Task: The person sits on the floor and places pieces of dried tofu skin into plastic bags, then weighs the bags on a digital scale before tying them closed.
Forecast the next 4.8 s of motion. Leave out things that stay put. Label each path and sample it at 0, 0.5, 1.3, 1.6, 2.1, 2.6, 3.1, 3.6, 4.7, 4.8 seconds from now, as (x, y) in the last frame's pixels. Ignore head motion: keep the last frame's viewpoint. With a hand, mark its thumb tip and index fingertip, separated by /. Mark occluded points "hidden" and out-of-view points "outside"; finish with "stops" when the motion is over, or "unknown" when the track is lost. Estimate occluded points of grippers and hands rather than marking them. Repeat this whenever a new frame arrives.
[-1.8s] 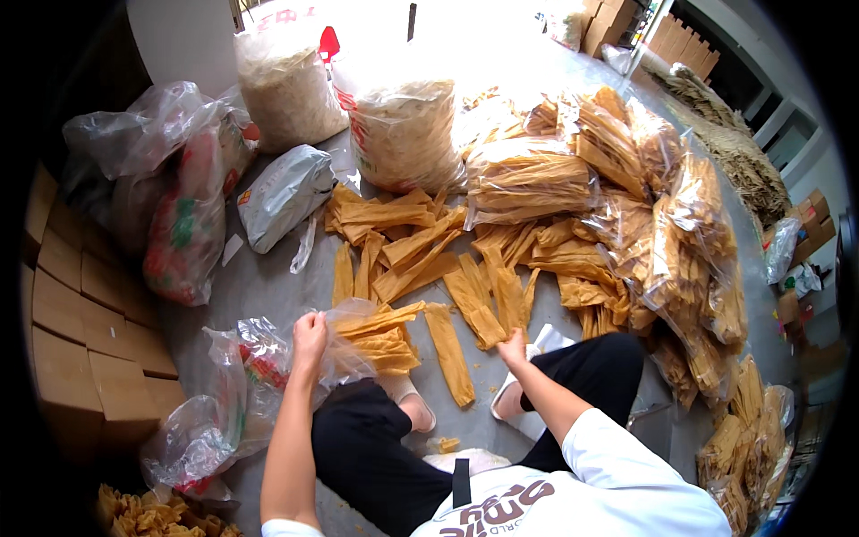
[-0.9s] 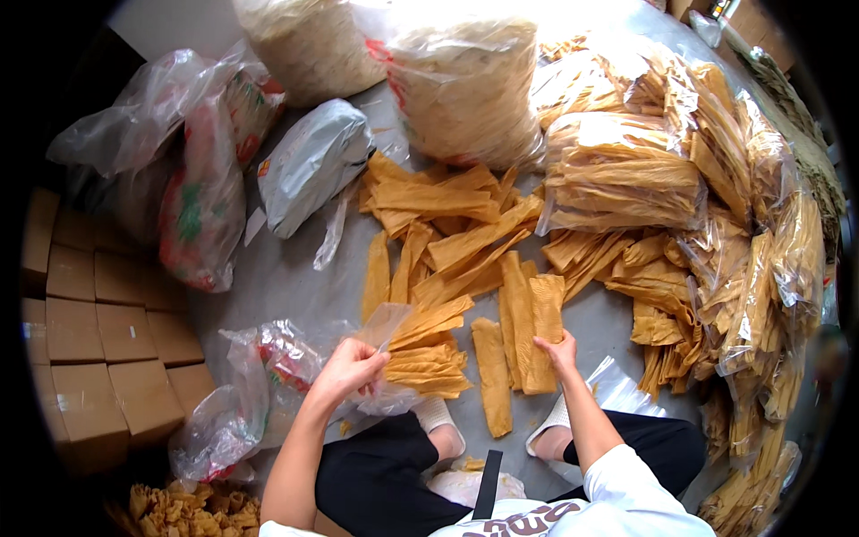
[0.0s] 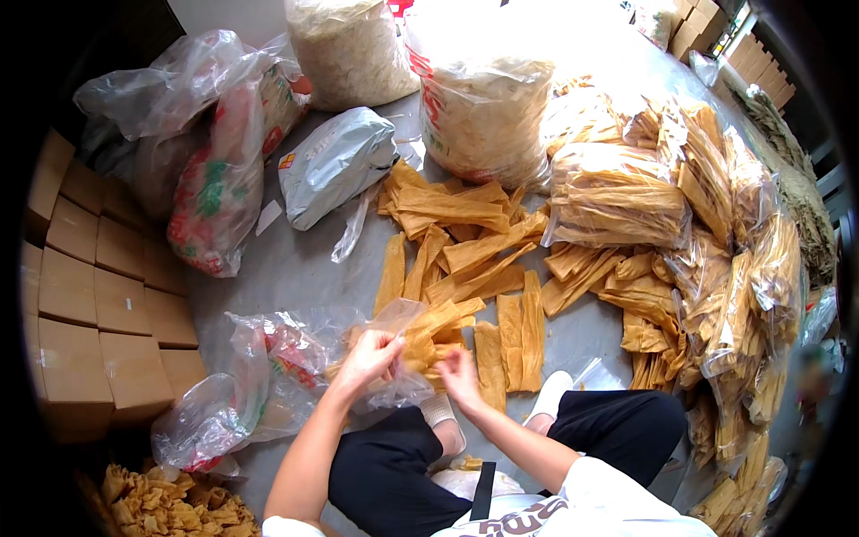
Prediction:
clear plastic bag of tofu skin: (378, 354) (384, 328) (365, 338) (357, 336) (370, 327) (359, 327) (358, 329) (353, 344) (365, 344) (364, 343)
bunch of wide tofu skin sheets: (486, 258) (491, 261) (518, 244) (443, 316) (423, 318) (408, 294) (403, 295) hidden hidden hidden
small bunch of tofu skin sheets: (454, 211) (454, 211) (454, 211) (454, 211) (454, 211) (454, 211) (453, 235) (444, 299) (417, 385) (416, 386)
left hand: (404, 339)/(399, 361) (397, 342)/(394, 364) (382, 320)/(383, 338) (383, 320)/(385, 333) (402, 337)/(401, 349) (395, 343)/(392, 357) (385, 327)/(385, 340) (378, 322)/(382, 331) (405, 367)/(401, 370) (404, 365)/(400, 369)
right hand: (435, 362)/(446, 347) (487, 257)/(507, 272) (515, 273)/(526, 258) (429, 336)/(433, 340) (411, 357)/(414, 346) (466, 231)/(464, 186) (494, 255)/(483, 227) (494, 289)/(477, 275) (432, 389)/(413, 385) (430, 380)/(412, 374)

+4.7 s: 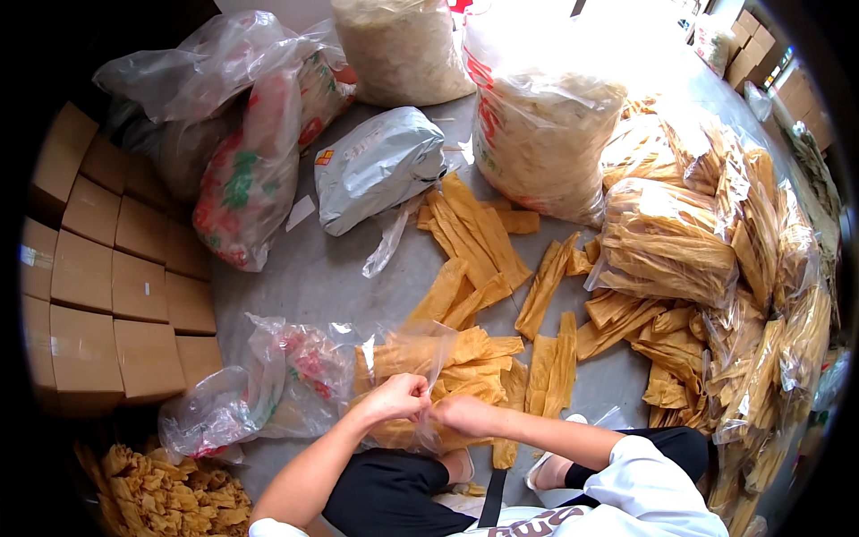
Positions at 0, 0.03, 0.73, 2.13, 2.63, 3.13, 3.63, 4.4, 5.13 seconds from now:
clear plastic bag of tofu skin: (389, 373) (388, 372) (394, 366) (420, 313) (415, 326) (432, 327) (427, 335) (419, 345) (409, 346)
small bunch of tofu skin sheets: (436, 419) (435, 420) (460, 390) hidden hidden hidden hidden hidden hidden
bunch of long tofu skin sheets: (472, 238) (472, 238) (472, 238) (493, 224) (486, 246) (570, 171) (496, 273) (502, 290) (506, 277)
left hand: (427, 402)/(423, 405) (426, 400)/(422, 403) (429, 399)/(412, 407) (454, 367)/(441, 370) (454, 373)/(450, 375) (454, 294)/(454, 304) (429, 283)/(428, 291) (441, 288)/(442, 298) (389, 283)/(391, 280)
right hand: (451, 423)/(432, 415) (450, 413)/(433, 405) (457, 317)/(437, 298) (512, 273)/(514, 266) (501, 294)/(508, 274) (547, 243)/(547, 221) (442, 327)/(446, 307) (452, 332)/(446, 325) (502, 293)/(492, 303)

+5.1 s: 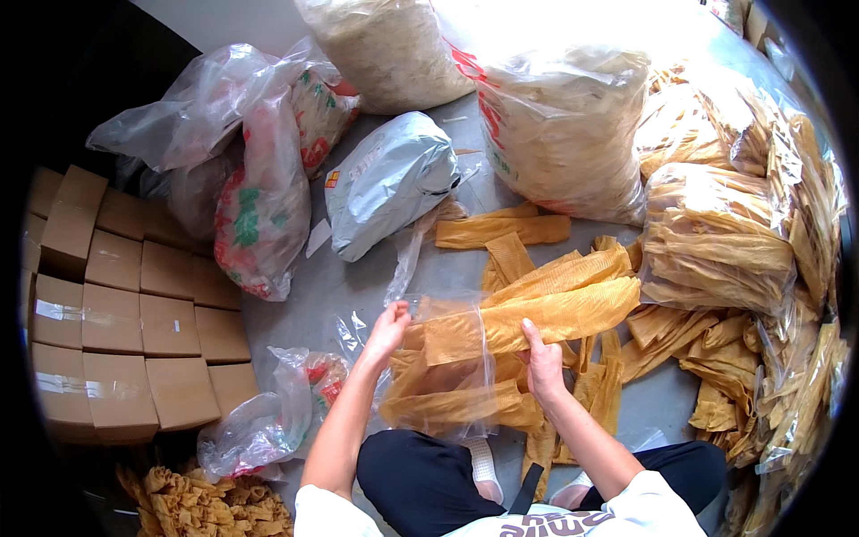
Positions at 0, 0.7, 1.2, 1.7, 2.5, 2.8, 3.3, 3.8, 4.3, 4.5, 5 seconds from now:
clear plastic bag of tofu skin: (432, 376) (451, 387) (448, 389) (441, 385) (448, 384) (445, 384) (446, 384) (447, 387) (446, 387) (441, 392) (435, 404)
bunch of long tofu skin sheets: (526, 309) (528, 312) (521, 333) (492, 353) (495, 354) (498, 353) (499, 351) (501, 348) (498, 346) (496, 349) hidden
bunch of flat tofu skin strips: (503, 235) (503, 235) (503, 235) (503, 235) (508, 251) (497, 231) (509, 247) (513, 246) (529, 248) (552, 246) (584, 335)
left hand: (407, 310)/(410, 306) (444, 376)/(446, 378) (467, 359)/(452, 358) (470, 382)/(466, 382) (474, 398)/(471, 399) (477, 397)/(473, 397) (480, 395)/(475, 396) (479, 396)/(476, 395) (481, 388)/(477, 388) (471, 371)/(470, 376) (450, 349)/(448, 355)
right hand: (529, 320)/(520, 329) (517, 337)/(534, 328) (497, 359)/(508, 349) (508, 407)/(497, 403) (526, 294)/(534, 271) (517, 255)/(510, 218) (525, 296)/(534, 246) (545, 290)/(550, 244) (554, 297)/(565, 276) (577, 297)/(583, 269) (680, 373)/(679, 340)

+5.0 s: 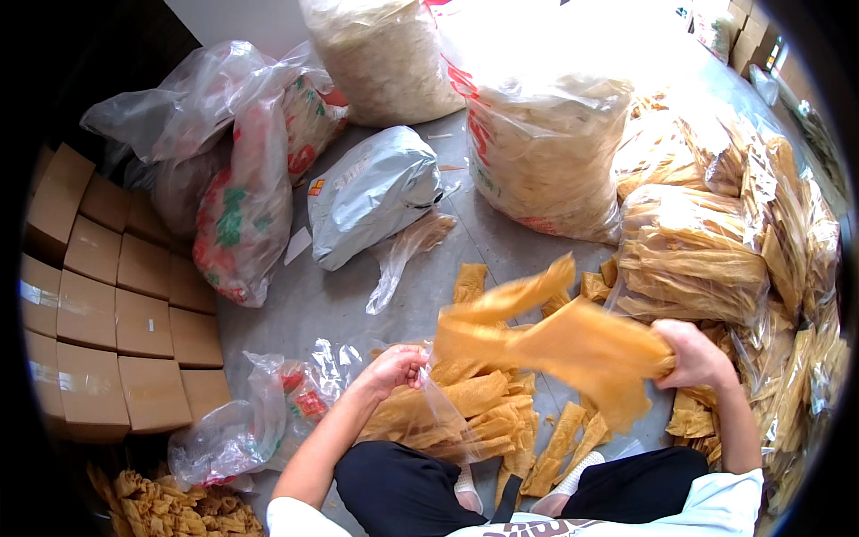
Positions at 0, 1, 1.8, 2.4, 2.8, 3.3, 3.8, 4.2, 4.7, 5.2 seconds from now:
clear plastic bag of tofu skin: (413, 413) (419, 400) (444, 393) (442, 386) (449, 386) (455, 387) (455, 388) (463, 381) (467, 385) (477, 382)
bunch of flat tofu skin strips: (564, 342) (474, 393) hidden hidden hidden hidden hidden hidden hidden hidden
long dried tofu skin strip: (468, 289) (468, 289) (523, 323) (553, 346) (518, 377) hidden hidden hidden hidden hidden
wrinkled dried tofu skin sheet: (574, 303) (574, 303) (574, 303) (574, 303) (574, 303) (581, 348) (628, 280) (534, 354) (523, 343) (528, 339)
left hand: (428, 359)/(426, 365) (462, 447)/(461, 447) (477, 437)/(474, 435) (463, 357)/(461, 364) (487, 375)/(480, 379) (478, 375)/(471, 376) (473, 370)/(478, 352) (473, 371)/(471, 360) stops
right hand: (657, 379)/(655, 347) (514, 330)/(511, 322) (515, 357)/(503, 346) (629, 360)/(623, 346) (481, 407)/(470, 400) (576, 351)/(584, 335) (626, 312)/(627, 294) (495, 400)/(484, 387) (639, 353)/(633, 325) (639, 343)/(634, 319)

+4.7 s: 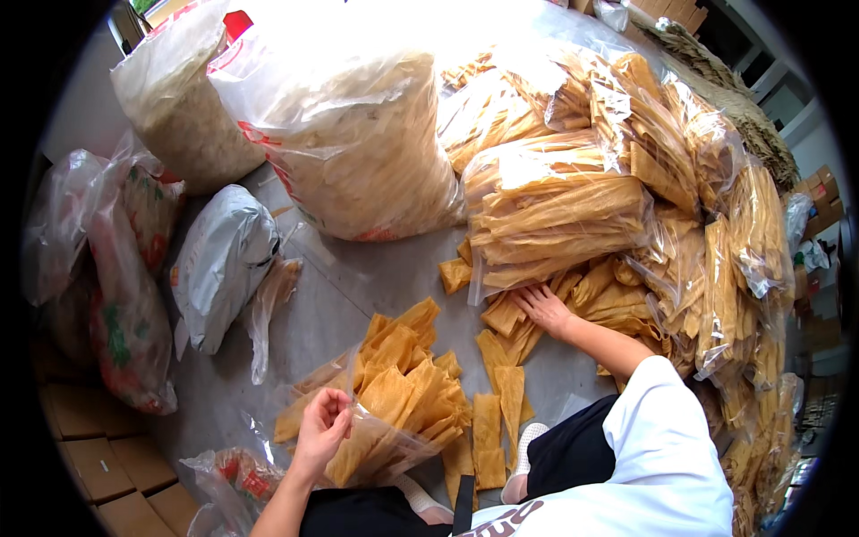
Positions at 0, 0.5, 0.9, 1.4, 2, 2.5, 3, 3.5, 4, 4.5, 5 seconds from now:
clear plastic bag of tofu skin: (354, 427) (364, 420) (346, 429) (339, 428) (339, 427) (321, 418) (329, 454) outside outside outside outside
thick stack of tofu skin sheets: (521, 315) (515, 306) (496, 298) (363, 387) (385, 362) (424, 357) (439, 418) hidden hidden hidden hidden
left hand: (352, 410)/(347, 404) (356, 405)/(353, 402) (351, 406)/(354, 400) (361, 439)/(360, 425) (345, 415)/(337, 426) (362, 444)/(350, 451) (366, 485)/(358, 499) (445, 522)/outside outside unknown
right hand: (533, 315)/(514, 292) (527, 307)/(511, 287) (536, 298)/(521, 268) (460, 325)/(434, 280) (417, 379)/(375, 363) (403, 442)/(372, 432) (399, 493)/(380, 484) (727, 448)/(734, 381) outside/(730, 533) (648, 450)/(638, 448) (672, 534)/(657, 527)

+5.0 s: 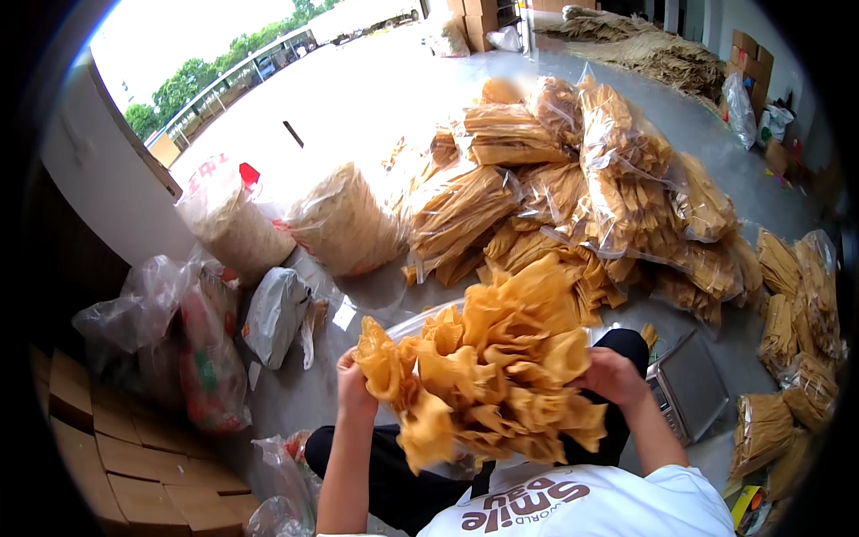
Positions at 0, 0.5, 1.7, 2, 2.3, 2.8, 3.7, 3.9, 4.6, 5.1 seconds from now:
clear plastic bag of tofu skin: (463, 383) (470, 404) (456, 365) (469, 378) (503, 373) (517, 330) (692, 381) (691, 379) (691, 386) (691, 386)
left hand: (377, 348)/(375, 355) (408, 405)/(406, 403) (366, 383)/(370, 386) (344, 394)/(347, 399) (428, 365)/(430, 370) (399, 366)/(397, 357) (410, 356)/(407, 367) stops
right hand: (595, 353)/(570, 350) (531, 389)/(523, 382) (525, 322)/(527, 328) (592, 330)/(586, 335) (506, 392)/(506, 347) (559, 281)/(550, 285) (749, 396)/(744, 399) (757, 383)/(752, 383) (697, 483)/(697, 491) (671, 476)/(676, 480)

